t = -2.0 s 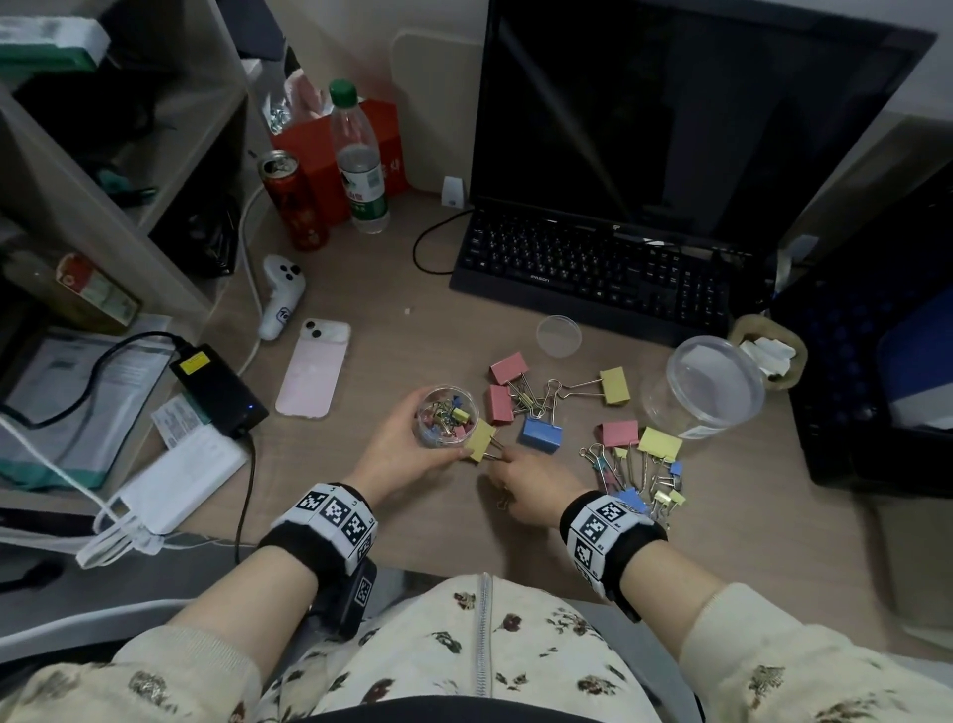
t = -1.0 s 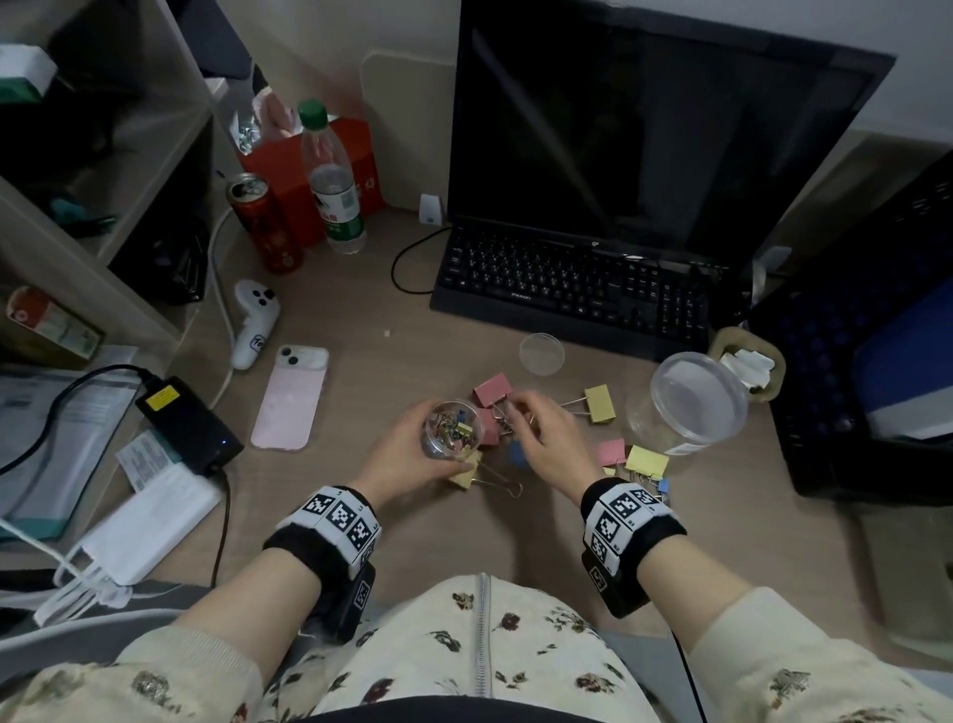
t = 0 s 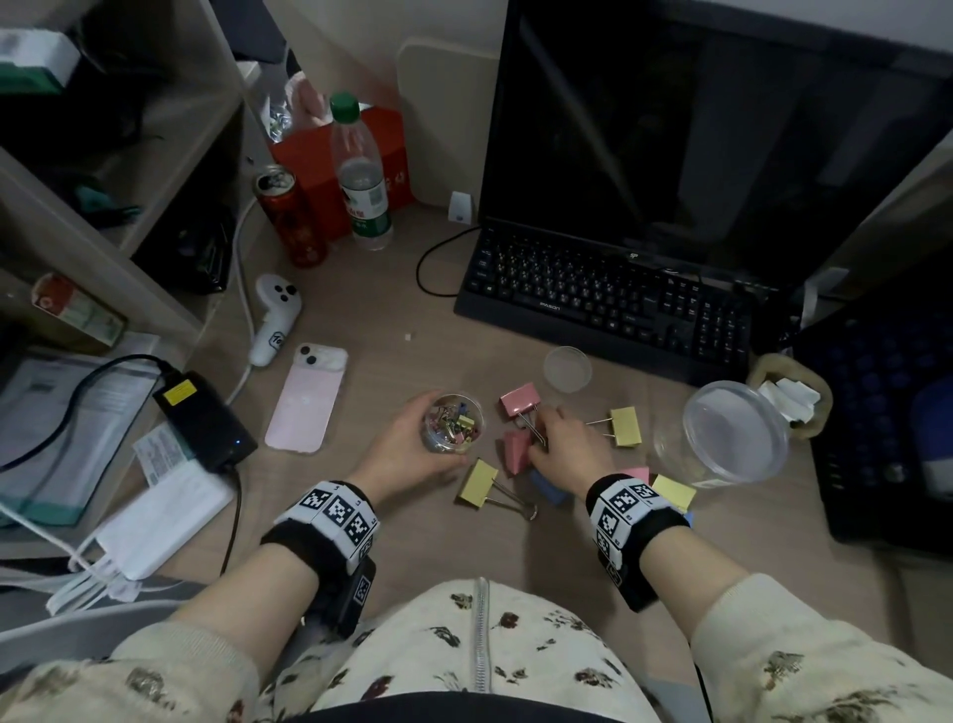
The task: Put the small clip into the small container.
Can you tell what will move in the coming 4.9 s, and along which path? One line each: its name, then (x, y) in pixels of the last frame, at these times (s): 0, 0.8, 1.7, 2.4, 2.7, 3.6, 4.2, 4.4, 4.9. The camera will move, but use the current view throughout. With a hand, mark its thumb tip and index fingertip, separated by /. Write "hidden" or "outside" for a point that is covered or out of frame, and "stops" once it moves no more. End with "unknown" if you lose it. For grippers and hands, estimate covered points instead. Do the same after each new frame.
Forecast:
small clear round container: (453, 423) (463, 421) (463, 421) (464, 421) (464, 420) (464, 421) (478, 431) (490, 443) (449, 450)
large pink binder clip: (520, 400) (537, 391) stops
large pink binder clip: (515, 452) (518, 448) (520, 452) (522, 455) (511, 441) hidden hidden hidden (481, 416)
left hand: (470, 462)/(452, 396) (479, 460)/(463, 393) (482, 459)/(460, 393) (482, 460)/(462, 393) (479, 458)/(461, 391) (479, 459)/(462, 393) (500, 476)/(476, 406) (515, 491)/(496, 421) (471, 492)/(452, 428)
right hand: (534, 443)/(539, 419) (567, 415)/(565, 399) (536, 439)/(553, 439) (557, 452)/(551, 407) (556, 448)/(554, 421) (552, 441)/(556, 426) (568, 433)/(562, 426) (520, 436)/(521, 419) (519, 505)/(523, 475)

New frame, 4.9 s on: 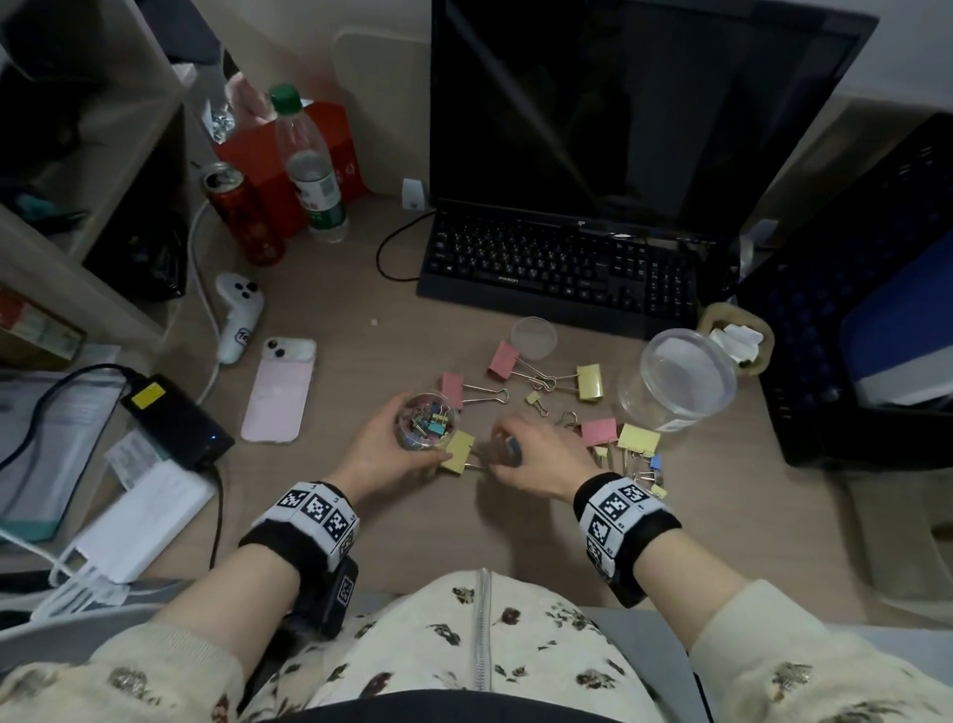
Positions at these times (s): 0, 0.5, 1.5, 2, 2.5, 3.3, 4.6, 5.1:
small clear round container: (424, 422) (409, 430) (409, 432) (430, 425) (465, 409) (474, 400) (518, 449) (536, 450)
left hand: (449, 458)/(425, 401) (433, 467)/(405, 405) (442, 467)/(410, 409) (457, 464)/(433, 403) (497, 443)/(473, 390) (498, 433)/(475, 373) (536, 494)/(522, 427) (555, 493)/(529, 419)
right hand: (496, 464)/(497, 437) (494, 465)/(496, 452) (480, 463)/(476, 442) (498, 449)/(501, 436) (491, 409)/(489, 396) (546, 410)/(541, 398) (575, 437)/(569, 440) (632, 499)/(647, 474)

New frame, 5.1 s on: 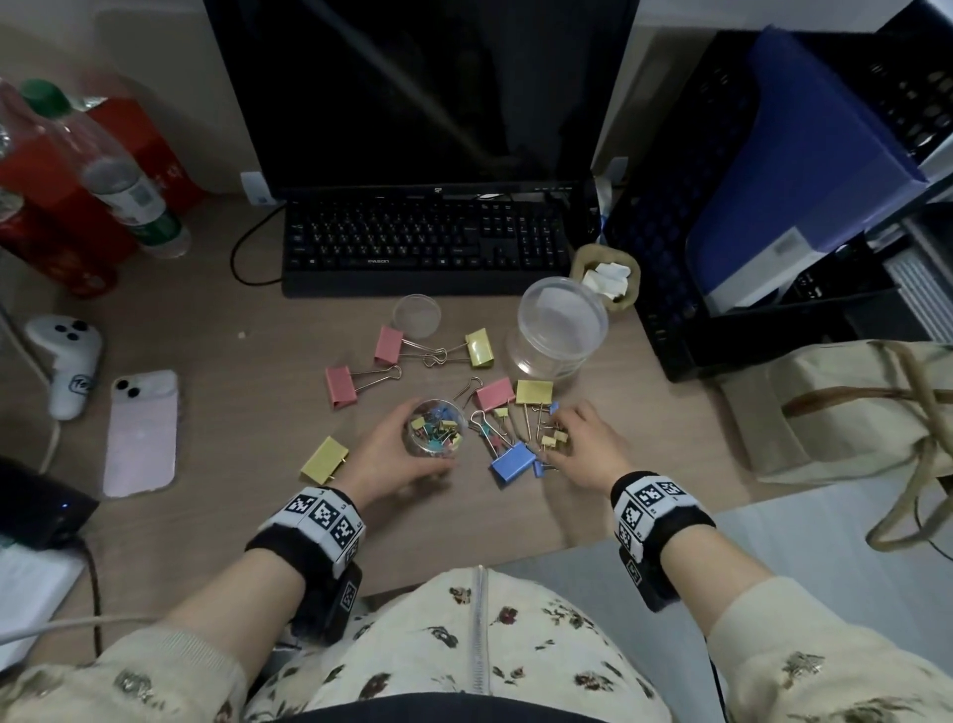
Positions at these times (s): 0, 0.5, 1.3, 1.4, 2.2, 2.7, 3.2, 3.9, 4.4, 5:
small clear round container: (435, 428) (437, 423) (457, 417) (458, 419) (448, 411) (441, 412) (446, 415) (438, 409) (443, 407) (452, 411)
left hand: (458, 465)/(425, 398) (459, 458)/(431, 395) (486, 459)/(465, 395) (481, 460)/(461, 392) (471, 447)/(446, 383) (467, 450)/(441, 384) (469, 454)/(446, 389) (458, 448)/(437, 382) (463, 449)/(447, 382) (475, 452)/(461, 388)
right hand: (537, 450)/(549, 422) (546, 446)/(554, 440) (464, 396)/(474, 382) (486, 382)/(487, 376) (535, 438)/(555, 412) (547, 431)/(555, 418) (560, 431)/(568, 427) (549, 451)/(555, 439) (555, 425)/(557, 420) (520, 395)/(506, 379)

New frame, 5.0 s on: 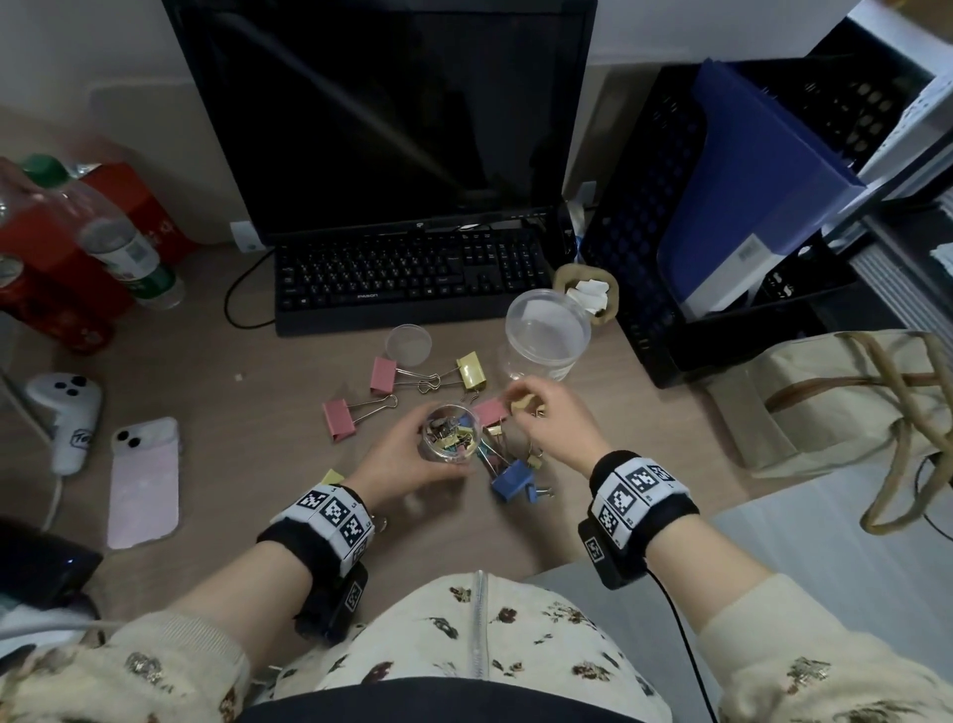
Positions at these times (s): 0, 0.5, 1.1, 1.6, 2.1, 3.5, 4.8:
small clear round container: (450, 434) (436, 444) (437, 440) (443, 441) (421, 441) (425, 441) (408, 438)
small yellow binder clip: (535, 462) (535, 464) (550, 438) hidden hidden hidden hidden
small teal binder clip: (482, 449) (482, 449) (482, 449) (482, 449) (477, 449) (440, 425) (426, 434)
left hand: (475, 472)/(456, 410) (457, 481)/(436, 419) (453, 479)/(434, 418) (468, 480)/(449, 417) (444, 476)/(419, 414) (448, 475)/(430, 417) (432, 473)/(402, 412)
right hand: (513, 412)/(499, 398) (530, 478)/(525, 456) (541, 441)/(546, 435) (463, 427)/(468, 414) (490, 448)/(485, 429) (445, 427)/(438, 419) (496, 436)/(504, 426)

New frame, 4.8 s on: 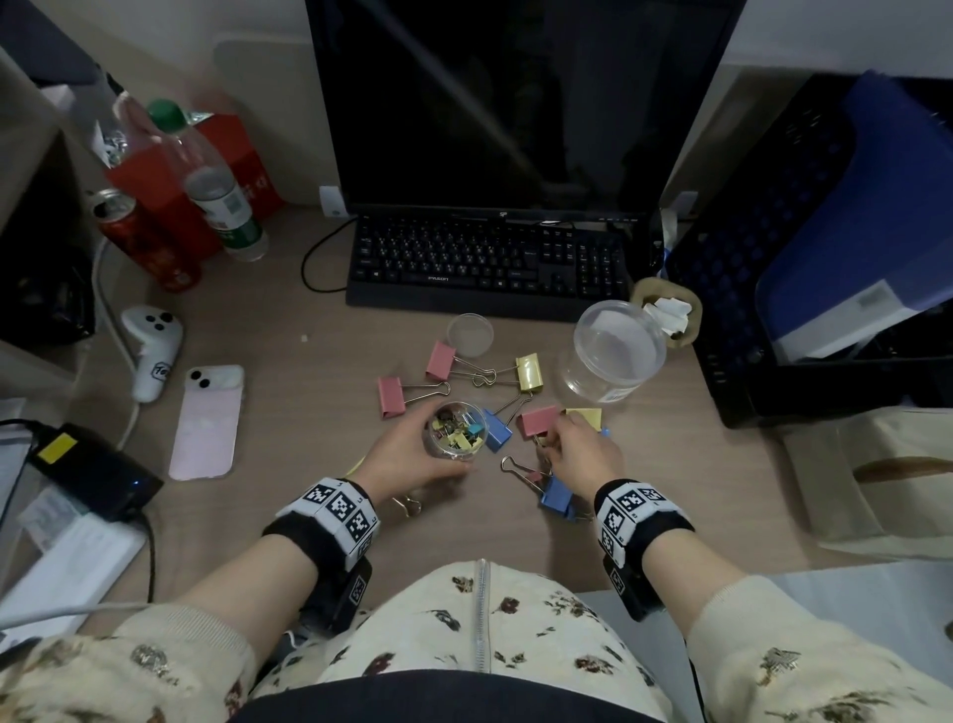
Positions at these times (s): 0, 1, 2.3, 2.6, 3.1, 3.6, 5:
large pink binder clip: (541, 420) (538, 403) (557, 408) stops
right hand: (544, 444)/(552, 435) (549, 424)/(548, 414) (540, 451)/(542, 441) (548, 433)/(548, 427) (541, 462)/(543, 426) (543, 448)/(546, 443) (527, 412)/(522, 411)

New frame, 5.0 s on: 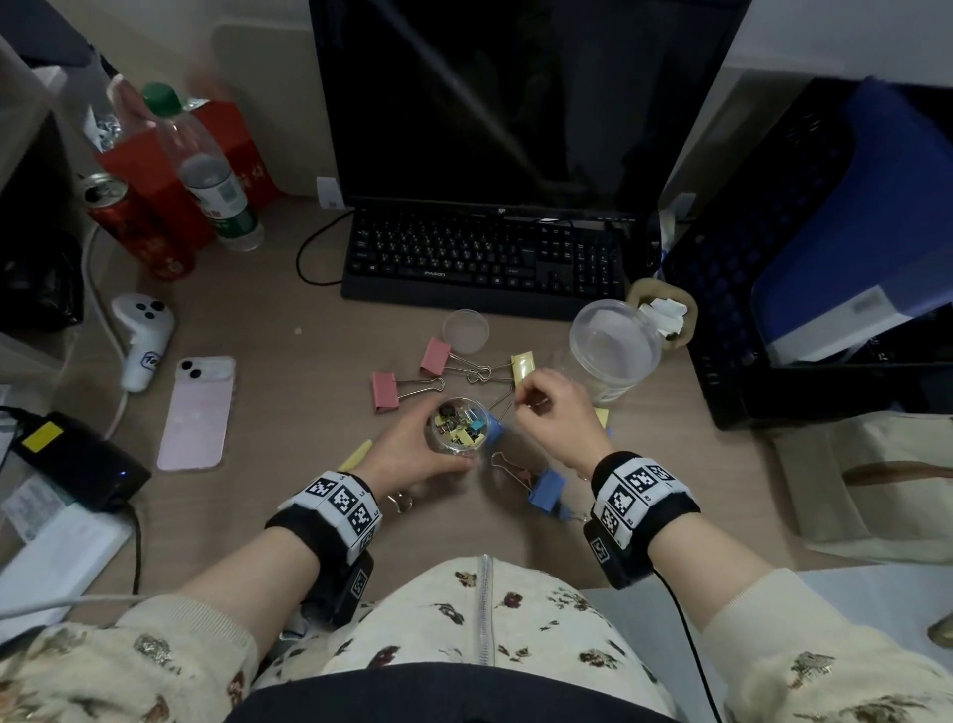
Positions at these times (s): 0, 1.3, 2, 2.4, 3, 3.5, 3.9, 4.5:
small clear round container: (459, 426) (452, 436) (472, 436) (478, 429) (478, 425) (473, 423) (477, 425) (490, 425)
large blue binder clip: (546, 489) (540, 509) stops
small teal binder clip: (476, 423) (470, 437) hidden hidden (496, 427) (492, 424) (498, 427) (512, 424)
left hand: (476, 466)/(458, 402) (470, 478)/(457, 410) (489, 480)/(479, 413) (501, 469)/(487, 407) (495, 466)/(481, 404) (491, 463)/(476, 402) (498, 468)/(482, 405) (518, 469)/(496, 405)
right hand: (521, 409)/(516, 408) (517, 463)/(524, 456) (499, 409)/(499, 409) (504, 440)/(486, 419) (601, 461)/(611, 424) (592, 444)/(606, 443) (606, 435)/(612, 446) (553, 416)/(543, 409)

